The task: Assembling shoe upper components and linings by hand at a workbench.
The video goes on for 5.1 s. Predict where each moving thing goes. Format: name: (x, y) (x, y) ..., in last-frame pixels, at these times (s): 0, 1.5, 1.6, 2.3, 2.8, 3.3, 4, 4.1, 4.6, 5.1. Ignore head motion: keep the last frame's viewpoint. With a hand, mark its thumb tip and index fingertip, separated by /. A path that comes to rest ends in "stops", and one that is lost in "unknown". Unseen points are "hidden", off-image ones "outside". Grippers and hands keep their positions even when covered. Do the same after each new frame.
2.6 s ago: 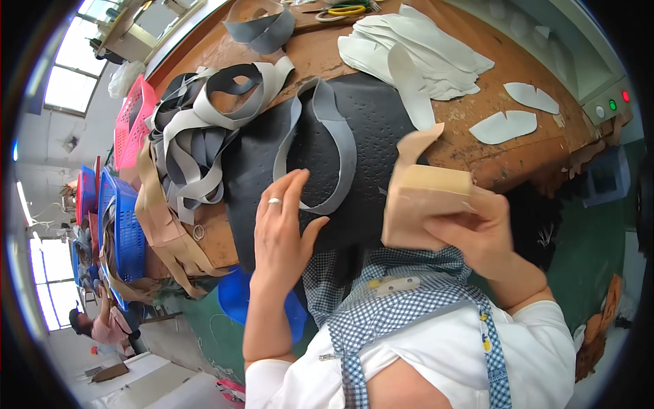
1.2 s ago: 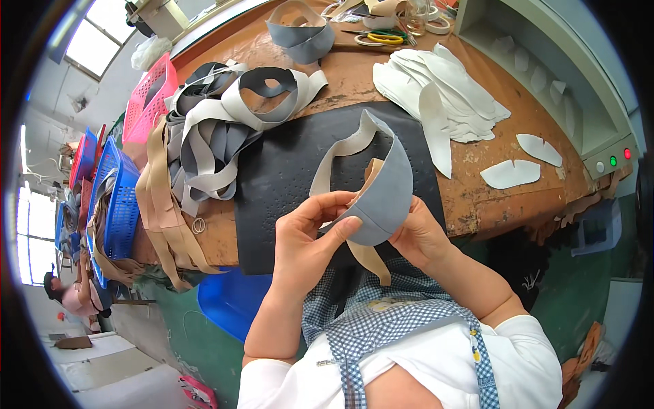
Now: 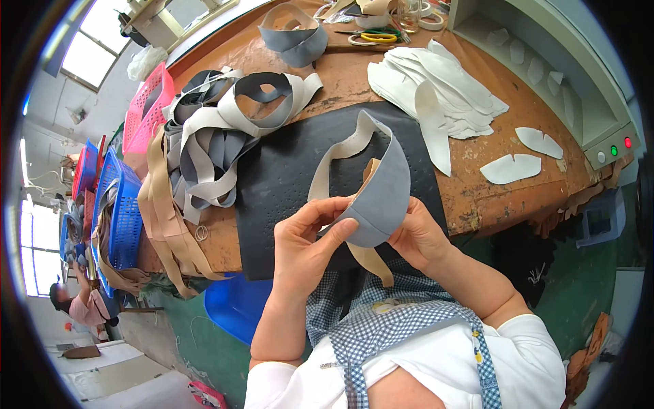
tan lining strip: (366, 254) (367, 255) (366, 256) (367, 253) (367, 253) (365, 255) (365, 254) (365, 254) (360, 184) (362, 187)
right hand: (379, 213)/(371, 200) (384, 211)/(371, 201) (384, 211)/(371, 201) (384, 210)/(373, 201) (382, 211)/(374, 201) (382, 211)/(370, 204) (381, 210)/(373, 199) (381, 211)/(373, 200) (385, 205)/(389, 174) (381, 204)/(367, 183)

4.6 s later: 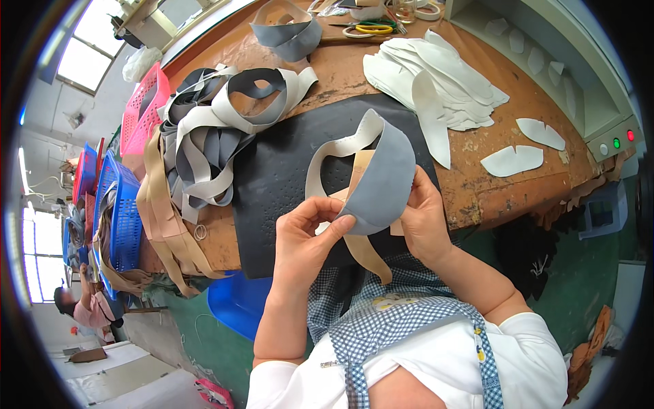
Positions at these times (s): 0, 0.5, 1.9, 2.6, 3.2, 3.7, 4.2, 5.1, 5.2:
grey-blue shoe upper loop: (385, 182) (384, 179) (373, 199) (368, 209) (368, 210) (364, 211) (355, 202) (272, 209) (271, 210)
tan lining strip: (357, 179) (358, 182) (323, 217) (323, 216) (320, 220) (317, 222) (305, 226) (278, 213) (278, 212)
left hand: (352, 220)/(346, 209) (347, 230)/(338, 223) (350, 227)/(348, 223) (355, 223)/(356, 221) (353, 230)/(355, 227) (353, 231)/(353, 228) (334, 246)/(327, 236) (337, 236)/(336, 225) (332, 235)/(330, 225)
right hand: (383, 201)/(387, 169) (378, 199)/(364, 178) (368, 190)/(364, 179) (363, 199)/(359, 184) (370, 181)/(363, 165) (366, 179)/(363, 158) (376, 121)/(370, 123) (345, 249)/(320, 223) (338, 248)/(316, 217)

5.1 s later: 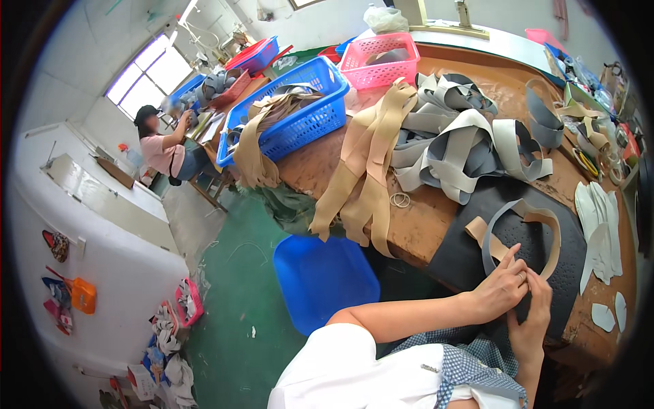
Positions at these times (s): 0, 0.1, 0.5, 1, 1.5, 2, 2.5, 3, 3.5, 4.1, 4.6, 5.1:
grey-blue shoe upper loop: (490, 237) (488, 237) (482, 243) (505, 239) (523, 245) (522, 246) (525, 254) (536, 252) (536, 265) (512, 259) (507, 272) (512, 267)
tan lining strip: (493, 243) (492, 243) (488, 243) (521, 251) (532, 255) (532, 256) (534, 263) (547, 256) (557, 273) (532, 259) (530, 272) (542, 273)
left hand: (515, 291)/(520, 283) (513, 288)/(519, 280) (505, 295)/(513, 287) (485, 296)/(494, 292) (489, 289)/(497, 284) (491, 290)/(498, 283) (494, 295)/(500, 288) (506, 270)/(509, 255) (533, 231)/(531, 228) (506, 262)/(509, 256) (509, 281)/(514, 269) (506, 267)/(511, 259)
right hand: (518, 304)/(530, 274) (512, 299)/(524, 268) (504, 294)/(513, 265) (524, 288)/(529, 281) (528, 286)/(534, 282) (527, 287)/(534, 282) (528, 292)/(534, 288) (534, 288)/(547, 279) (534, 297)/(540, 287) (521, 302)/(527, 293) (521, 304)/(528, 297) (516, 305)/(521, 301)

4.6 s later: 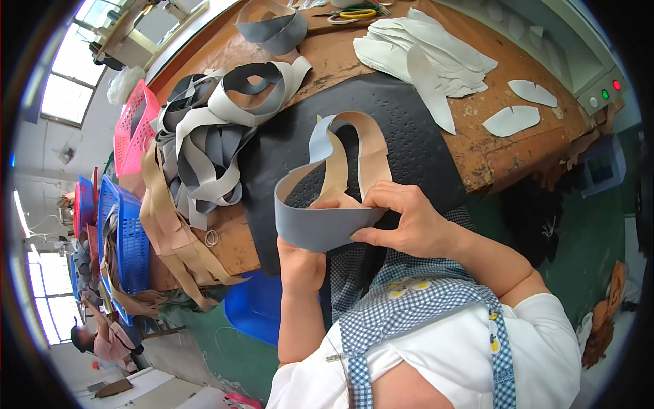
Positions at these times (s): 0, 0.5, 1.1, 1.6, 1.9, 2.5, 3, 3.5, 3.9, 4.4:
grey-blue shoe upper loop: (312, 225) (310, 218) (299, 211) (302, 209) (303, 204) (305, 209) (305, 210) (307, 207) (306, 205) (316, 212)
tan lining strip: (342, 196) (358, 183) (358, 177) (363, 175) (365, 169) (369, 175) (370, 176) (366, 175) (363, 172) (361, 168)
left hand: (326, 228)/(322, 211) (300, 228)/(306, 209) (337, 224)/(325, 206) (322, 217)/(316, 204) (333, 217)/(323, 207) (317, 215)/(314, 206) (324, 219)/(318, 211) (325, 221)/(323, 214) (318, 220)/(318, 217) (322, 229)/(329, 218)
right hand: (360, 235)/(365, 219) (354, 243)/(361, 229) (359, 219)/(368, 213) (359, 222)/(365, 217) (352, 221)/(357, 212) (356, 229)/(361, 225) (348, 232)/(357, 226) (349, 225)/(355, 225) (348, 229)/(355, 225) (348, 236)/(340, 219)

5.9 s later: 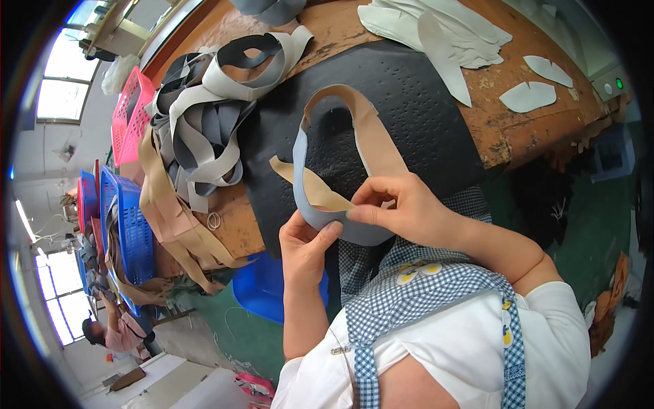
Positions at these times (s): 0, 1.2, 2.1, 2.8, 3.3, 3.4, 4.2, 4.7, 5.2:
grey-blue shoe upper loop: (312, 210) (319, 188) (318, 190) (316, 193) (320, 192) (319, 192) (297, 182) (292, 136) (327, 147)
tan lining strip: (378, 153) (374, 155) (369, 161) (367, 165) (364, 163) (363, 165) (355, 175) (341, 184) (345, 185)
left hand: (340, 227)/(329, 201) (334, 209)/(333, 197) (333, 209)/(332, 202) (321, 204)/(319, 203) (328, 208)/(326, 205) (329, 208)/(326, 204) (269, 160)/(248, 142) (381, 210)/(383, 185) (397, 186)/(383, 173)
right hand: (356, 213)/(353, 206) (362, 219)/(362, 209) (357, 216)/(361, 213) (354, 222)/(359, 219) (348, 217)/(352, 215) (349, 218)/(351, 216) (340, 154)/(339, 145) (397, 166)/(384, 152) (418, 144)/(412, 137)

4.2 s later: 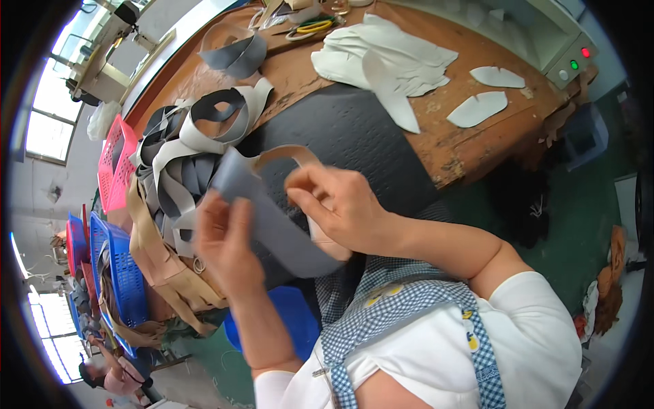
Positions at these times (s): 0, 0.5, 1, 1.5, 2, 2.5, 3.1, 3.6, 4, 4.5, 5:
grey-blue shoe upper loop: (268, 220) (263, 181) (294, 187) (281, 181) (285, 183) (299, 205) (306, 217) (308, 216) (308, 213) stops
tan lining strip: (317, 210) (309, 219) (313, 220) (308, 224) (298, 229) (321, 223) (346, 236) (352, 236) (353, 222) (359, 209) (365, 206)
left hand: (242, 203)/(224, 188) (349, 239)/(349, 216) (360, 215)/(346, 206) (357, 227)/(347, 213) (360, 214)/(343, 207) (315, 233)/(310, 224) (330, 226)/(329, 214) (335, 225)/(330, 218) (339, 231)/(341, 211) (336, 235)/(340, 213) (342, 238)/(350, 198)
right hand: (300, 193)/(299, 185) (355, 198)/(340, 187) (373, 175)/(368, 170) (367, 208)/(371, 198) (358, 197)/(360, 199) (353, 206)/(350, 193) (355, 215)/(350, 204) (355, 208)/(351, 202) (368, 208)/(362, 196) (379, 199)/(377, 193) (376, 199)/(379, 195)

